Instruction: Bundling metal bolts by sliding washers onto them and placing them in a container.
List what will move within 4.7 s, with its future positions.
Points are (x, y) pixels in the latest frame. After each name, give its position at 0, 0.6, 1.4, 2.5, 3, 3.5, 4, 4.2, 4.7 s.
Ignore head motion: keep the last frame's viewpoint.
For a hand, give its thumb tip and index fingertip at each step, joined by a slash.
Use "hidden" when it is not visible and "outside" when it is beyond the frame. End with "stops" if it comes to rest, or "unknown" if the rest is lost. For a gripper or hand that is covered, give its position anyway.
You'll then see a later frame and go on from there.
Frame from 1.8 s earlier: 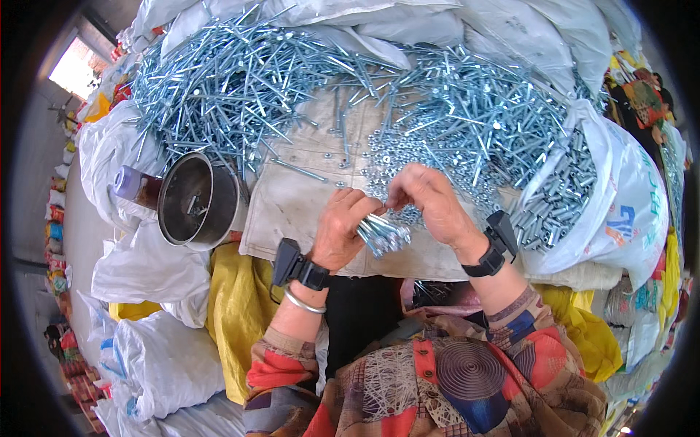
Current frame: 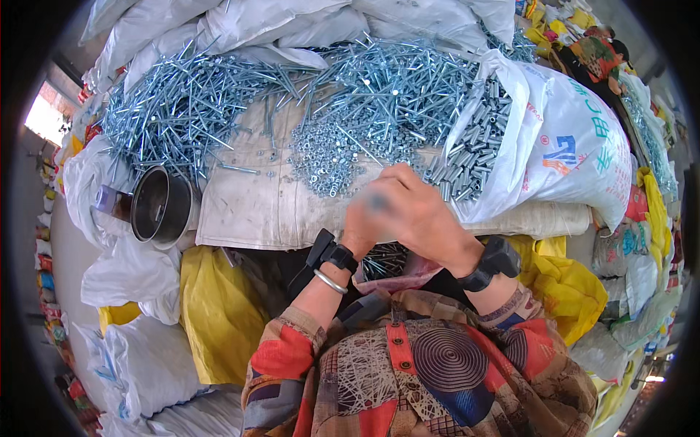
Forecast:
bundle of long metal bolts: (377, 203) (378, 205) (357, 189) (383, 187) (378, 195) (385, 184) (371, 232) (382, 245) (358, 248)
left hand: (390, 211)/(390, 201) (394, 208)/(395, 202) (376, 185)/(380, 189) (391, 207)/(393, 192) (386, 210)/(382, 195) (394, 207)/(383, 183) (395, 263)/(388, 263) (397, 270)/(392, 270) (385, 266)/(377, 269)
right hand: (380, 214)/(378, 189) (385, 209)/(379, 197) (429, 132)/(433, 119) (368, 210)/(368, 160) (359, 202)/(355, 166) (363, 180)/(370, 167) (381, 229)/(377, 204) (388, 249)/(392, 243) (444, 198)/(450, 191)

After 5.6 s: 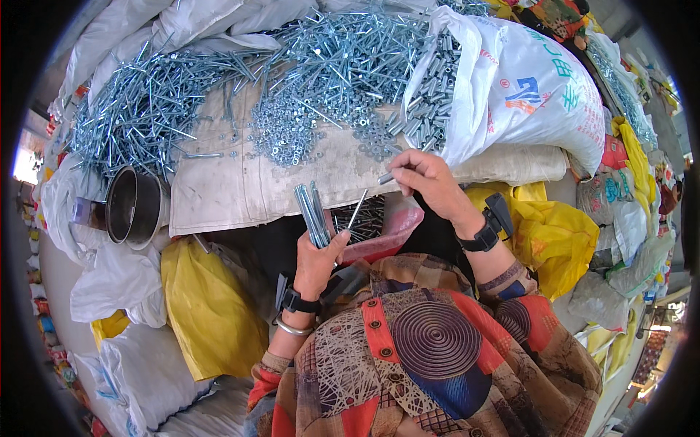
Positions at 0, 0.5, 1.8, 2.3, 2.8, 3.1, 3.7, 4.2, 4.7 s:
bundle of long metal bolts: (314, 219) (312, 222) (306, 257) (264, 226) (266, 227) (270, 228) (247, 221) (248, 220) (254, 217)
long metal bolt: (357, 211) (358, 216) (346, 253) (291, 202) (294, 203) (297, 208) (278, 197) (275, 198) (283, 196)
short metal sleeve: (386, 178) (377, 194) (342, 261) (293, 208) (296, 209) (299, 215) (280, 208) (277, 207) (284, 204)
left hand: (346, 233)/(336, 244) (345, 239)/(334, 246) (339, 276)/(333, 279) (293, 227)/(298, 229) (297, 228)/(303, 229) (303, 232)/(304, 234) (281, 226)/(279, 227) (279, 223)/(277, 225) (286, 219)/(283, 222)
right hand: (396, 172)/(392, 174) (386, 185)/(385, 188) (346, 220)/(338, 222) (317, 274)/(326, 249) (312, 266)/(325, 242) (314, 224)/(314, 212) (295, 183)/(290, 166) (379, 173)/(372, 160) (368, 161)/(361, 150)

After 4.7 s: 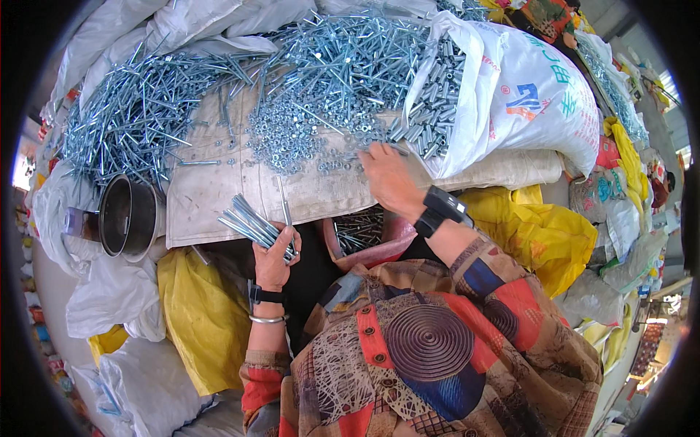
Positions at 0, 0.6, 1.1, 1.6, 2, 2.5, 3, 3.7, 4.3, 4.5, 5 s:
bundle of long metal bolts: (256, 226) (262, 224) (269, 222) (286, 220) (290, 220) (280, 222) (280, 224) (282, 222) (260, 224) (251, 214) (284, 160)
long metal bolt: (285, 204) (295, 202) (303, 202) (325, 206) (326, 207) (317, 205) (317, 205) (318, 204) (315, 171) (320, 168) (314, 181)
short metal sleeve: (287, 213) (296, 213) (304, 212) (321, 218) (322, 217) (315, 216) (315, 217) (316, 217) (313, 181) (322, 178) hidden
small flat washer: hidden hidden hidden (335, 174) (332, 185) (317, 204) (317, 205) (318, 206) (316, 167) hidden hidden
small hex nut: hidden hidden hidden hidden hidden hidden (314, 133) (323, 181) hidden hidden hidden
left hand: (290, 229)/(286, 231) (298, 229)/(293, 231) (303, 230)/(301, 231) (317, 232)/(314, 233) (319, 233)/(317, 235) (313, 231)/(313, 235) (314, 233)/(312, 237) (314, 231)/(313, 234) (293, 226)/(296, 233) (285, 217)/(285, 222) (311, 168)/(308, 167)
right hand: (371, 168)/(364, 156) (375, 164)/(375, 158) (354, 164)/(354, 161) (341, 179)/(338, 169) (338, 188)/(334, 180) (332, 141)/(328, 139) (319, 136)/(318, 131) (318, 203)/(315, 190) (315, 164)/(322, 165) (320, 171)/(322, 166) (311, 190)/(316, 180)

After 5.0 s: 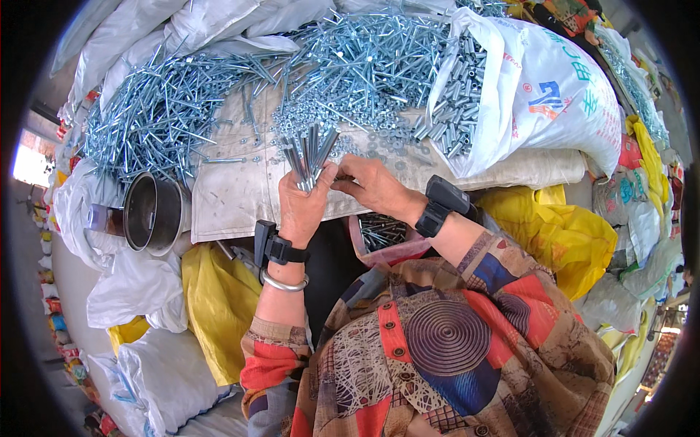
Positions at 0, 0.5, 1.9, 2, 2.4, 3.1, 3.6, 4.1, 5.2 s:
bundle of long metal bolts: (308, 158) (313, 155) (314, 146) (314, 147) (317, 146) (316, 147) (316, 147) (314, 147) (333, 206)
left hand: (335, 166)/(332, 165) (337, 159)/(330, 160) (340, 153)/(331, 156) (340, 154)/(332, 157) (343, 153)/(335, 155) (341, 154)/(334, 156) (342, 154)/(333, 155) (341, 154)/(331, 157) (351, 218)/(351, 230)
right hand: (335, 187)/(340, 178) (320, 183)/(328, 160) (353, 158)/(345, 153) (351, 158)/(339, 148) (359, 149)/(349, 134) (358, 154)/(351, 136) (341, 184)/(346, 167) (338, 183)/(346, 171) (422, 166)/(427, 157)

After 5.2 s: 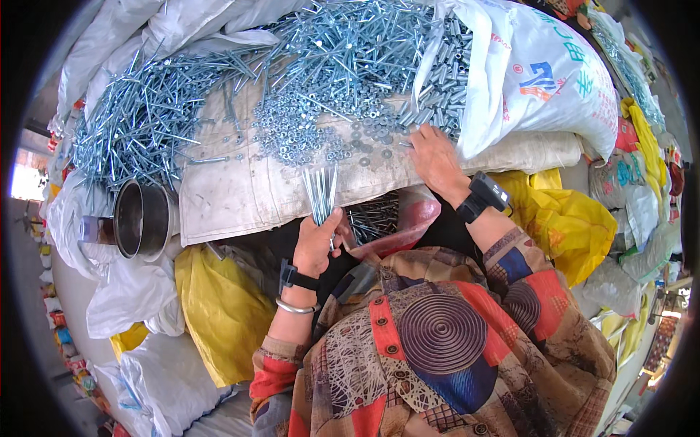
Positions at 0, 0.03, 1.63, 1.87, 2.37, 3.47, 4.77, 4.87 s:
bundle of long metal bolts: (319, 198) (319, 197) (288, 205) (282, 204) (291, 202) (300, 200) (294, 201) (294, 202)
long metal bolt: (334, 189) (333, 188) (317, 205) (311, 204) (325, 199) (331, 194) (329, 187) (329, 188)
short metal sleeve: hidden hidden (317, 210) (311, 210) (324, 206) (333, 197) stops
left hand: (338, 209)/(339, 221) (338, 208)/(338, 219) (310, 216)/(315, 229) (304, 215)/(310, 222) (318, 214)/(318, 219) (329, 208)/(329, 218) stops
right hand: (409, 151)/(414, 143) (410, 150)/(415, 142) (362, 144)/(360, 138) (363, 142)/(364, 136) (358, 148)/(357, 146) (340, 174)/(339, 169) (329, 126)/(322, 124) (328, 128)/(324, 123)

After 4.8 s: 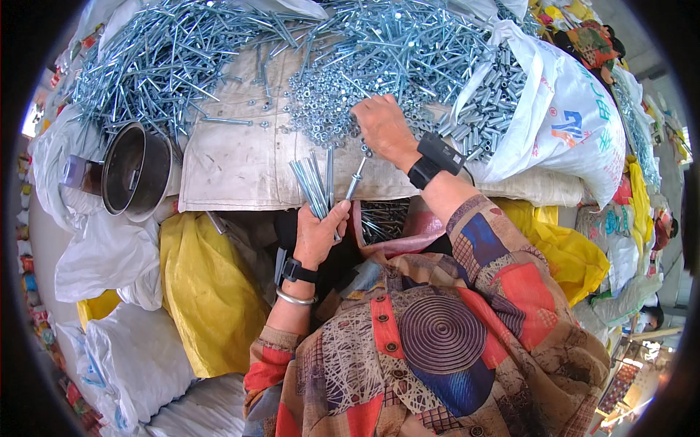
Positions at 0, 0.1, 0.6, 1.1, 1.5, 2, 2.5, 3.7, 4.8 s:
bundle of long metal bolts: (315, 187) (315, 188) (319, 188) (322, 189) (324, 181) (325, 156) (314, 133) (345, 131) (357, 132)
long metal bolt: (355, 180) (355, 181) (360, 183) (365, 191) (365, 177) (372, 167) (358, 150) hidden hidden
small flat washer: (358, 177) (357, 178) (362, 179) (366, 189) (367, 172) (370, 172) hidden hidden hidden
small hex nut: hidden (360, 115) (372, 156) (378, 172) hidden hidden hidden hidden hidden
left hand: (347, 203)/(343, 212) (346, 203)/(344, 211) (350, 204)/(344, 212) (348, 210)/(343, 212) (353, 196)/(355, 199) (350, 170)/(355, 181) (353, 155)/(349, 146) (369, 142)/(360, 137) (378, 142)/(368, 139)
right hand: (366, 118)/(358, 114) (366, 120)/(363, 114) (374, 163)/(371, 150) (375, 185)/(372, 183) (372, 175)/(357, 169) (375, 167)/(361, 166) (359, 167)/(362, 158) (385, 146)/(371, 127) (388, 143)/(379, 129)

